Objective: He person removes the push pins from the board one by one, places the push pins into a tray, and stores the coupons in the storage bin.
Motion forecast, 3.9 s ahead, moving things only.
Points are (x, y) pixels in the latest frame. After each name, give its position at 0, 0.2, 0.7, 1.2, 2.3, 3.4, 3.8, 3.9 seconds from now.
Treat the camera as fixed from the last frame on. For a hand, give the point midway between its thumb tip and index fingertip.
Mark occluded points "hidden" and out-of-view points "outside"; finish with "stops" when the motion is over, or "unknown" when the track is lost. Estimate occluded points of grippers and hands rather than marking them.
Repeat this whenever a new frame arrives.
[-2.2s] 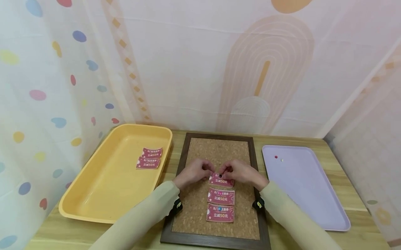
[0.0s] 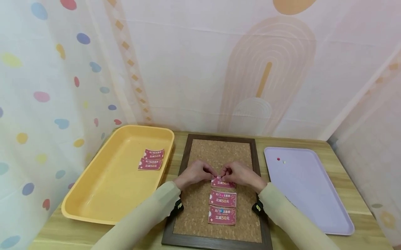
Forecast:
black push pin: (222, 177) (222, 177) (221, 177) (222, 176) (222, 176) (229, 166) (232, 165) (233, 165)
right hand: (213, 177) (213, 177) (213, 177) (214, 177) (215, 178) (221, 166) stops

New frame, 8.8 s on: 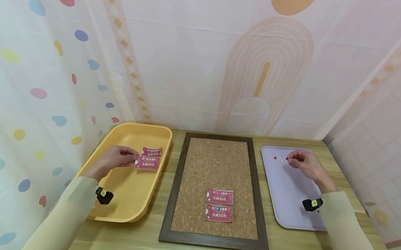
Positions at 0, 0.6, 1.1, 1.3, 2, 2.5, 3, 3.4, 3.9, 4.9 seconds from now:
black push pin: (286, 159) (286, 163) (284, 166) stops
left hand: (130, 156) (130, 160) (130, 161) (128, 155) (147, 149) (167, 157) (183, 168) (189, 173) (195, 179) (201, 185)
right hand: (277, 160) (277, 164) (275, 166) (275, 167) (272, 159) (265, 158) (254, 163) (244, 169) (235, 175) (220, 184)

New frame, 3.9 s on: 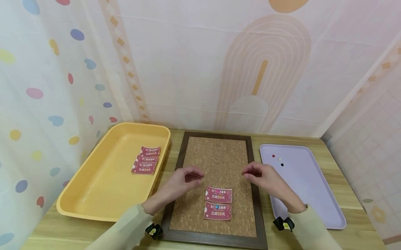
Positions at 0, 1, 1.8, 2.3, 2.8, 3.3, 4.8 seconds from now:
left hand: (194, 178) (200, 184) (202, 185) stops
right hand: (234, 174) (219, 183) (211, 190) (210, 191) (211, 191) (210, 191) (214, 186)

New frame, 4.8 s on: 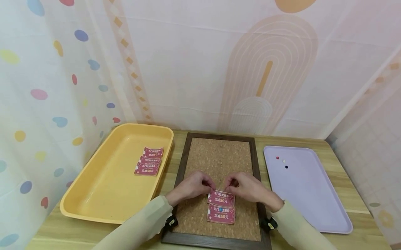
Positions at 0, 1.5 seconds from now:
pink coupon: (221, 199) (207, 182)
pink push pin: (225, 189) (247, 171)
left hand: (205, 189) (188, 172)
right hand: (217, 188) (239, 171)

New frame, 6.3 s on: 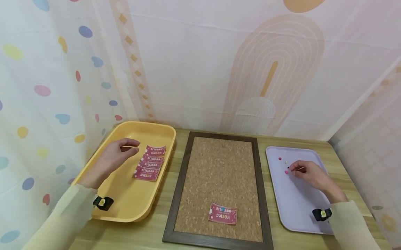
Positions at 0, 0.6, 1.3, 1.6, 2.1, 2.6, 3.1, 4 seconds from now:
left hand: (131, 146) (154, 155) (181, 175) (191, 184) (199, 195) (202, 201) stops
right hand: (280, 172) (275, 174) (266, 176) (260, 180) (246, 188) (232, 197) (222, 203) (214, 206)

